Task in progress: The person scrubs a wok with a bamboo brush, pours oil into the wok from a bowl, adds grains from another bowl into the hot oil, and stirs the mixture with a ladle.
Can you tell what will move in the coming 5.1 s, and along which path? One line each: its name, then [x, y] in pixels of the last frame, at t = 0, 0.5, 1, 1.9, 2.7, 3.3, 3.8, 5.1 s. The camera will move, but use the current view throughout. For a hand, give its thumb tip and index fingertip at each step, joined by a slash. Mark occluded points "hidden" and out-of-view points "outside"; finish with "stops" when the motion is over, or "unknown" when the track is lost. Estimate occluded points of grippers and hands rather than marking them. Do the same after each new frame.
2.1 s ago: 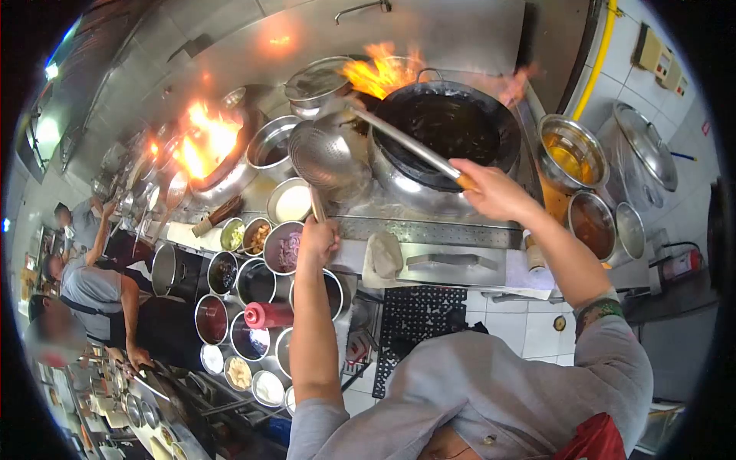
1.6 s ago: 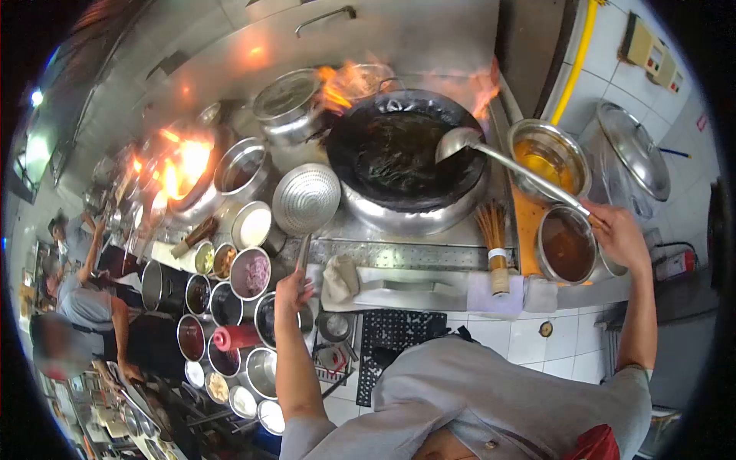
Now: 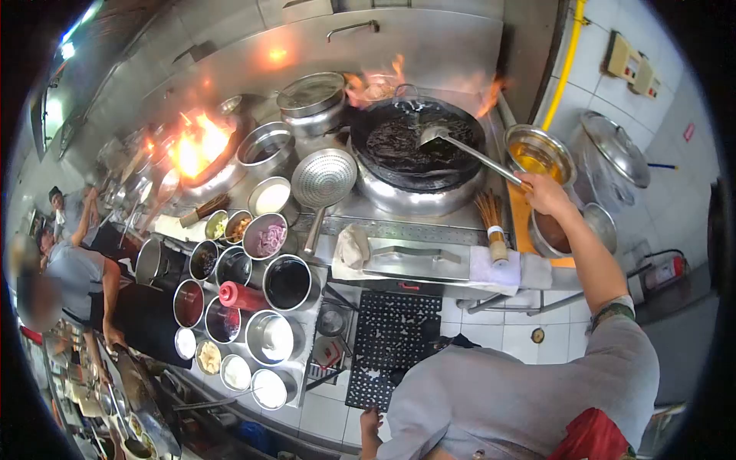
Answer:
long steel ladle with wooden grip: [471, 152] [502, 167] [468, 162] [451, 132] [495, 138] [476, 161] [463, 129] [527, 165]
left hand: [376, 406]/[378, 408] [374, 412]/[376, 412] [373, 420]/[376, 418] [445, 420]/[445, 422] outside [470, 458]/[470, 455] [460, 423]/[459, 421] [451, 443]/[454, 442]
right hand: [532, 192]/[517, 173] [571, 211]/[557, 188] [533, 200]/[520, 180] [503, 150]/[491, 141] [554, 144]/[542, 134] [527, 182]/[515, 169] [506, 152]/[490, 141] [586, 190]/[573, 169]

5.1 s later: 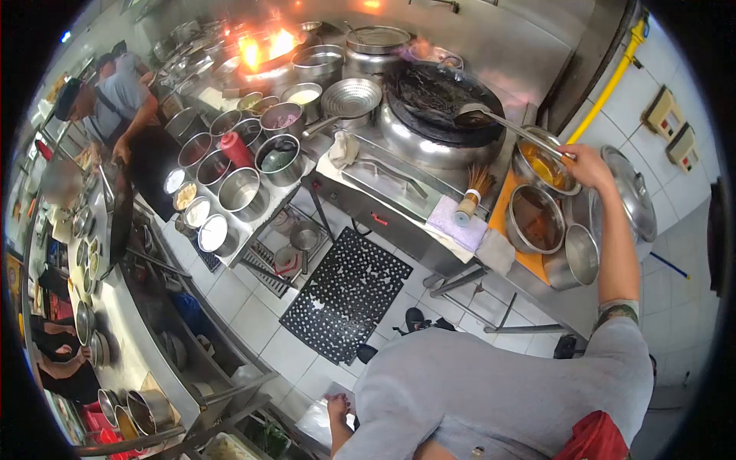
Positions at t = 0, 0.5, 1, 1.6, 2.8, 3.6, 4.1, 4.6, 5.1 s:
long steel ladle with wooden grip: [512, 127] [481, 110] [473, 91] [489, 117] [490, 100] [487, 93] [504, 106] [510, 113] [487, 102]
left hand: [343, 393]/[346, 394] [343, 389]/[343, 388] [360, 398]/[360, 398] [342, 393]/[344, 393] [460, 124]/[455, 111] [454, 126]/[445, 124] stops
right hand: [567, 173]/[560, 152] [522, 147]/[512, 132] [504, 127]/[494, 115] [525, 154]/[516, 140] [528, 141]/[517, 126] [523, 135]/[513, 121] [547, 149]/[537, 135] [553, 160]/[545, 145] [521, 145]/[511, 131]

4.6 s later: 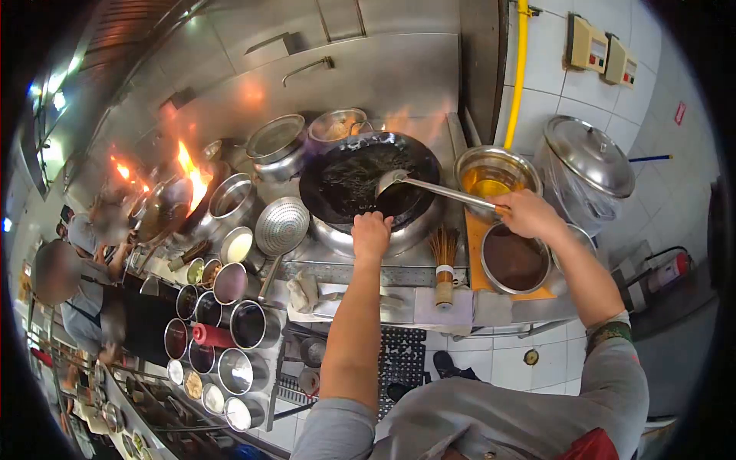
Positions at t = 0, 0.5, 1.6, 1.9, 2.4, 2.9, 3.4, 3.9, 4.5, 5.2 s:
long steel ladle with wooden grip: [439, 190] [409, 181] [446, 162] [453, 177] [408, 194] [387, 171] [414, 182] [439, 194] [402, 186] [393, 167]
left hand: [391, 219]/[379, 223] [388, 221]/[377, 221] [389, 219]/[378, 219] [388, 234]/[373, 216] [353, 422]/[346, 424] [372, 450]/[372, 454] [371, 443]/[368, 443] [360, 433]/[361, 436] [375, 445]/[377, 449] [373, 438]/[375, 442]
right hand: [508, 217]/[492, 202] [466, 206]/[448, 195] [509, 173]/[491, 163] [529, 197]/[513, 177] [476, 223]/[461, 205] [442, 200]/[428, 186] [476, 211]/[460, 198] [521, 215]/[510, 201] [476, 200]/[459, 186] [451, 185]/[437, 171]

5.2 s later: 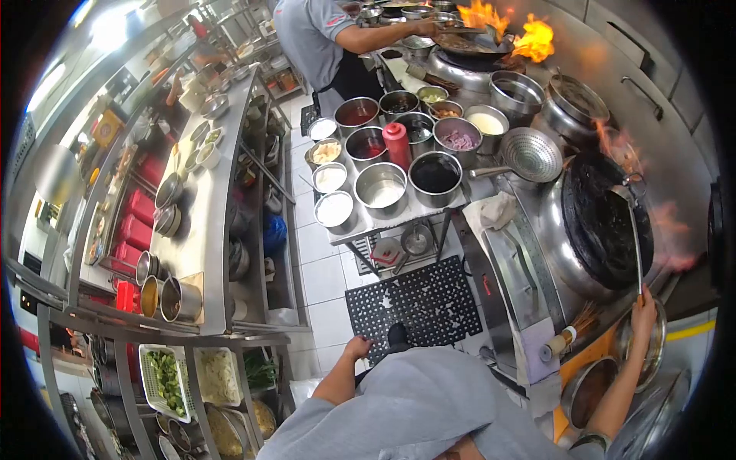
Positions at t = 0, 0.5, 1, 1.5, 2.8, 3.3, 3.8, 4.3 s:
long steel ladle with wooden grip: [636, 239] [645, 275] [650, 304] [639, 268] [645, 386] [655, 383] [654, 286] [622, 262]
left hand: [373, 341]/[367, 344] [371, 337]/[367, 340] [372, 324]/[370, 327] [368, 334]/[366, 334] [606, 262]/[600, 255] [607, 264]/[603, 256] [534, 288]/[543, 262] [349, 372]/[342, 372]
right hand: [639, 304]/[646, 284] [646, 350]/[653, 329] [644, 386]/[656, 362] [634, 338]/[643, 319] [601, 430]/[611, 425] [620, 436]/[625, 426] [626, 370]/[640, 351] [625, 343]/[632, 316]

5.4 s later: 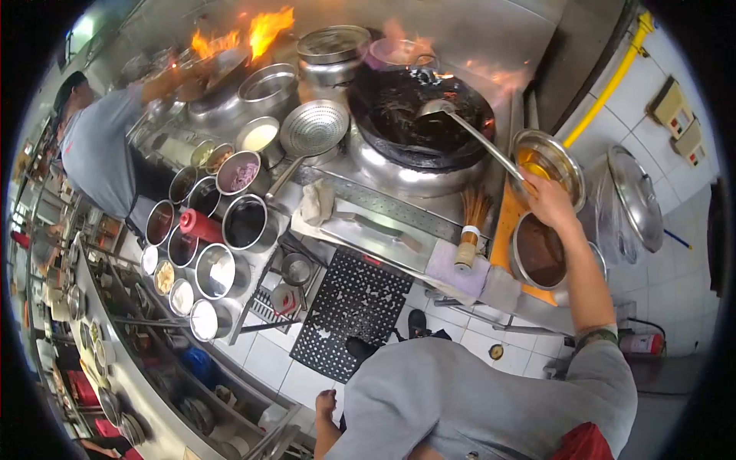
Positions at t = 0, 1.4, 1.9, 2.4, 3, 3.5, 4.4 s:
long steel ladle with wooden grip: [477, 136] [445, 124] [461, 122] [498, 154] [503, 155] [455, 111] [422, 313]
left hand: [333, 390]/[335, 392] [336, 390]/[337, 394] [332, 389]/[333, 390] [328, 379]/[329, 380] [324, 381]/[326, 382] [374, 418]/[373, 420] outside
right hand: [535, 195]/[523, 169] [500, 173]/[488, 148] [512, 179]/[500, 154] [557, 220]/[548, 191] [567, 214]/[559, 186] [523, 148]/[515, 130] [468, 331]/[448, 321]

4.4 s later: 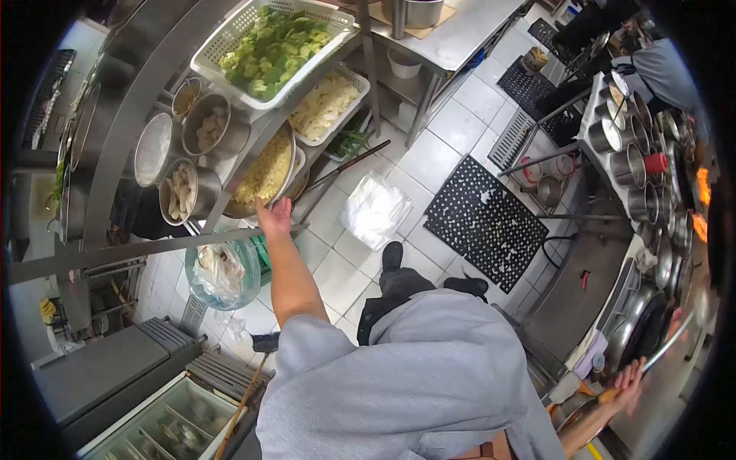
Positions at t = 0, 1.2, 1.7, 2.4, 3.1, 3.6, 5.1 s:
long steel ladle with wooden grip: [667, 345] [524, 215] [627, 296] [652, 313] hidden [653, 371] [650, 372]
steel bowl of pale yellow grains: [260, 170] [517, 234] [657, 302] [686, 277] [704, 290] [703, 288] [698, 286]
left hand: [261, 199]/[273, 197] [402, 257]/[401, 240] [560, 265]/[559, 257] [625, 233]/[622, 227] [687, 251]/[685, 249] [689, 246]/[688, 245] [689, 242]/[686, 241]
right hand: [641, 368]/[644, 357] [525, 333]/[542, 302] [584, 376]/[606, 356] [639, 361]/[636, 342] unknown

